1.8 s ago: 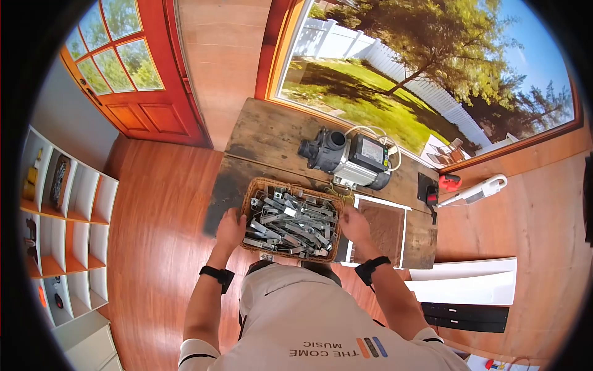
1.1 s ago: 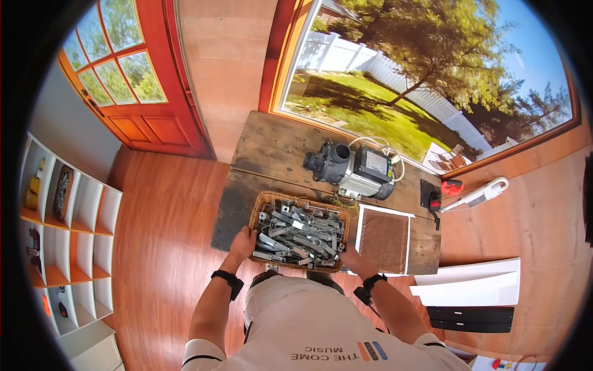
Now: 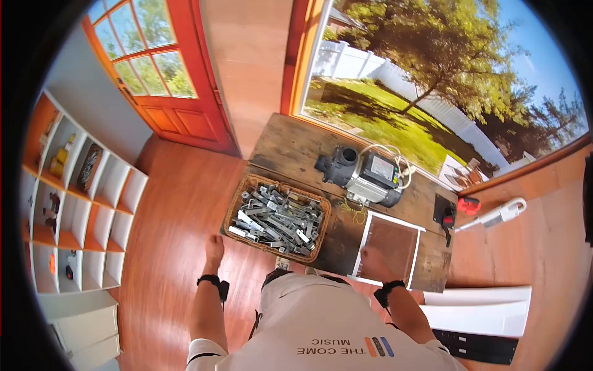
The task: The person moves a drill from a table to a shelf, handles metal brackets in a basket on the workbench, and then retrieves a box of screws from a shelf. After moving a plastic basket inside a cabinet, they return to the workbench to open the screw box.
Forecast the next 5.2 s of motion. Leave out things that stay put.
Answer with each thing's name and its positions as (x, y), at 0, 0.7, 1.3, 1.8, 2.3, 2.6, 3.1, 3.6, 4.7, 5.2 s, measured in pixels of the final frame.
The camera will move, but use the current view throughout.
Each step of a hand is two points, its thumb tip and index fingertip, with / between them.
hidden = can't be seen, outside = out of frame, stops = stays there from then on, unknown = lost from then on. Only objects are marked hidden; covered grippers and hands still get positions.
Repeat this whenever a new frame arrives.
left hand: (220, 237)/(222, 240) (268, 351)/(267, 350) outside unknown
right hand: (361, 255)/(361, 256) (362, 271)/(362, 270) (286, 328)/(286, 325) unknown

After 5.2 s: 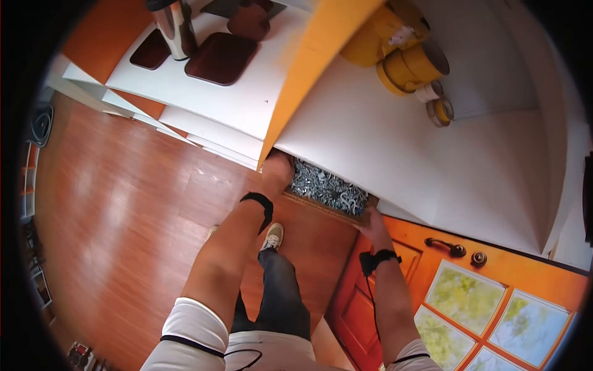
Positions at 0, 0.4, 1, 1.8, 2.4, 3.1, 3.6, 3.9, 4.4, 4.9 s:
wicker basket of small screws and hooks: (326, 187) (322, 196) (221, 237) (189, 160) (205, 148) (204, 138) (223, 112) (224, 106) stops
left hand: (290, 157)/(286, 156) (279, 184)/(275, 181) (173, 226)/(175, 224) (152, 147)/(154, 146) (165, 141)/(166, 141) (175, 148)/(179, 149) (196, 116)/(200, 116) (165, 189)/(169, 193) (184, 306)/(185, 307) (224, 298)/(223, 294)
right hand: (367, 207)/(363, 203) (361, 230)/(357, 226) (278, 279)/(277, 278) (237, 204)/(234, 210) (254, 183)/(250, 182) (246, 170)/(242, 168) (257, 135)/(253, 130) (242, 152)/(238, 150) (265, 302)/(265, 304) (296, 239)/(295, 240)

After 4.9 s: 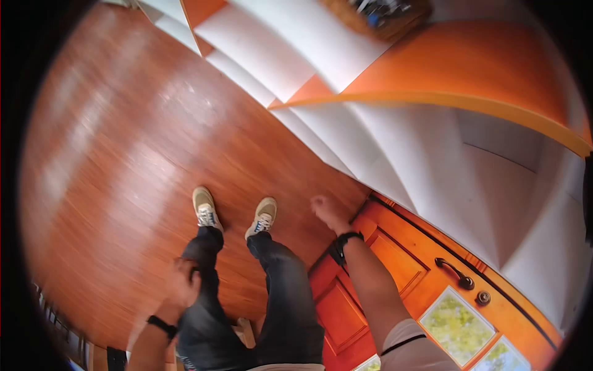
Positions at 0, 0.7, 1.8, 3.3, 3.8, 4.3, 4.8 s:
left hand: (196, 275)/(195, 268) (192, 226)/(189, 218) (199, 267)/(199, 259) (211, 370)/(217, 365) outside outside outside
right hand: (314, 202)/(311, 201) (306, 160)/(307, 155) (250, 171)/(250, 169) (53, 155)/(58, 154) (80, 339)/(81, 335) (76, 321)/(77, 322) outside

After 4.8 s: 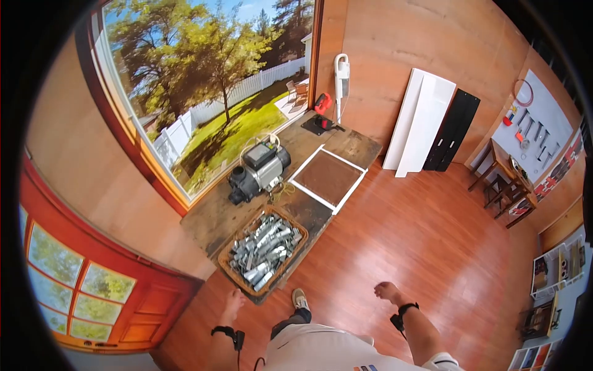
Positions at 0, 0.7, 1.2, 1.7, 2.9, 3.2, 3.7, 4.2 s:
wicker basket of long metal brackets: (263, 249) (265, 252) (267, 254) (269, 255) (257, 362) outside outside outside
left hand: (238, 289)/(242, 292) (241, 287)/(238, 287) (251, 289)/(251, 289) (266, 295)/(267, 299) unknown
right hand: (376, 288)/(374, 291) (293, 228)/(295, 228) (292, 221)/(293, 223) (291, 221)/(282, 221) unknown

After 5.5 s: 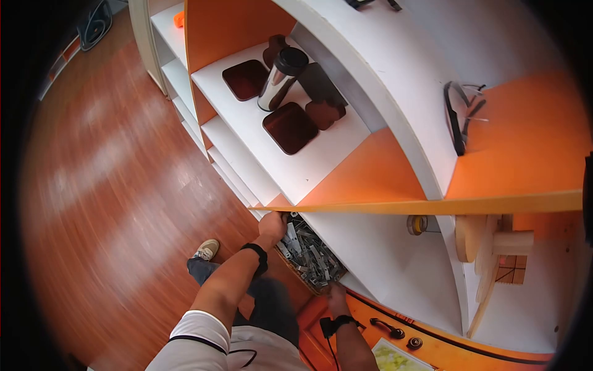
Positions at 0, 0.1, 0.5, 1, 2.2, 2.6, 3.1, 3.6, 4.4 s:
wicker basket of long metal brackets: (309, 252) (308, 251) (304, 249) (314, 239) hidden hidden hidden hidden hidden
left hand: (286, 216)/(282, 216) (286, 214)/(284, 215) (270, 221)/(266, 221) (278, 228)/(278, 222) (168, 368)/(171, 364) outside outside unknown
right hand: (329, 282)/(329, 283) (329, 283)/(328, 284) (302, 274)/(294, 267) (319, 255)/(313, 244) (255, 275)/(264, 273) (127, 278)/(133, 281) (98, 332)/(101, 333) (73, 309)/(74, 309) (83, 362)/(84, 362)

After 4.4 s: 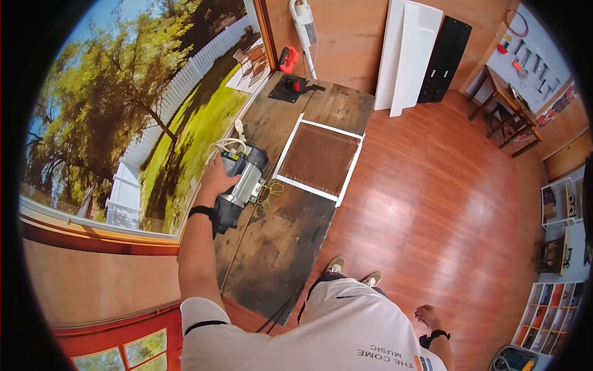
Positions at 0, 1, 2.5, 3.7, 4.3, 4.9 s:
left hand: (238, 176)/(218, 152) (285, 185)/(283, 184) (407, 248)/(410, 249) (499, 275)/(498, 276) (527, 235)/(526, 234) (551, 227)/(551, 227)
right hand: (420, 307)/(418, 309) (420, 318)/(418, 318) (423, 261)/(427, 245) (504, 294)/(505, 290) (465, 317)/(461, 319) (525, 267)/(523, 267)

